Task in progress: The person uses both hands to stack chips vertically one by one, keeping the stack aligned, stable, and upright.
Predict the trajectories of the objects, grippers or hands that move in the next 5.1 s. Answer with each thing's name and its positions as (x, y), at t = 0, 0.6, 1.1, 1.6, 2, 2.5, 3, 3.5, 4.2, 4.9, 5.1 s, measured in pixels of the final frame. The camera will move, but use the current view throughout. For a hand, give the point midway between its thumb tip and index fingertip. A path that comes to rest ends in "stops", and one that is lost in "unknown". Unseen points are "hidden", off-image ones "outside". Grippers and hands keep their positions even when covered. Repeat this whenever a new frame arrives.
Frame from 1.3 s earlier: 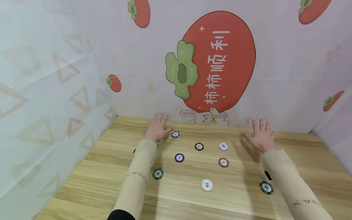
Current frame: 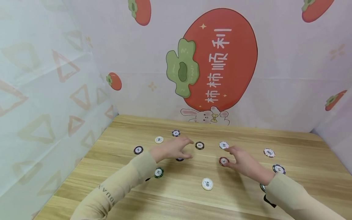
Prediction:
red poker chip marked 5: (224, 161) (224, 161) (224, 161) (224, 161) (224, 161) (225, 161) (226, 163) (228, 162) (223, 168) (216, 178) (215, 181)
left hand: (191, 150) (198, 167) (204, 179) (205, 184) (206, 185) (206, 187) (205, 188) stops
right hand: (223, 157) (220, 164) (221, 162) (221, 161) (220, 162) (221, 161) (222, 161) (224, 160) (222, 166) (215, 176) (213, 179)

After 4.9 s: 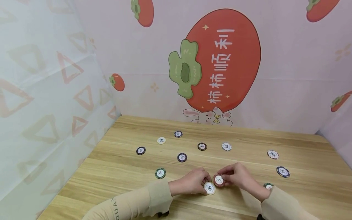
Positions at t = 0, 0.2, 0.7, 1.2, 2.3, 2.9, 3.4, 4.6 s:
red poker chip marked 5: (219, 180) (217, 183) (214, 186) (211, 188) stops
right hand: (217, 178) (216, 180) (214, 184) (210, 185) (211, 188) (224, 190) (242, 191) (266, 191)

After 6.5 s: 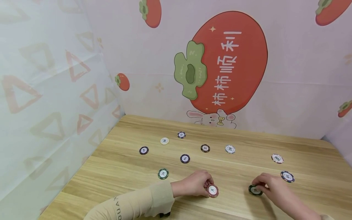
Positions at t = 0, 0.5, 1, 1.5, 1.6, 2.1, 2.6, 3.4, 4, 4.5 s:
green poker chip marked 20: (256, 189) (243, 191) (233, 190) (226, 190) (225, 190) (220, 189) (216, 189) stops
right hand: (253, 189) (242, 187) (233, 187) (226, 188) (226, 189) (221, 188) (216, 189) (214, 189) (211, 193) (213, 192)

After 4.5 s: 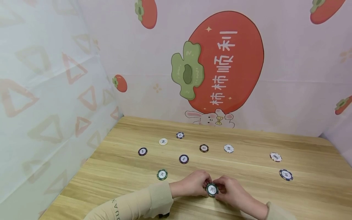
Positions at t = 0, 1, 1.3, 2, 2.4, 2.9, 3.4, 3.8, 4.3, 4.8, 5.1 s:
dark blue poker chip marked 10: (286, 175) (286, 175) (286, 175) (286, 175) (286, 174) (286, 174) (287, 174) (285, 176) (276, 176) (263, 178) (257, 180)
right hand: (212, 192) (245, 172) (254, 169) (278, 171) (281, 172) (282, 172) (282, 174) (282, 176) (274, 177) (261, 178) (255, 179)

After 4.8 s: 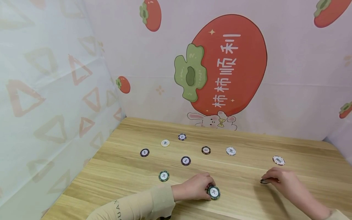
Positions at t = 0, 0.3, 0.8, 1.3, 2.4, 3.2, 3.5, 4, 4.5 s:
dark blue poker chip marked 10: (266, 181) (259, 183) (249, 184) (241, 185) (227, 189) (219, 191) (217, 192) stops
right hand: (264, 182) (258, 182) (249, 182) (240, 183) (226, 186) (219, 189) (216, 190) stops

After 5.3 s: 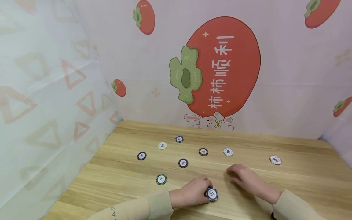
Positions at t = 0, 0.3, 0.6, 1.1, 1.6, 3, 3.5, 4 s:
white poker chip with red edge marks: (275, 160) (275, 160) (275, 160) (275, 160) hidden (273, 159) (273, 161) (267, 164)
right hand: (226, 176) (234, 172) (240, 168) (247, 163) (256, 160) (271, 159) (271, 161) (264, 163)

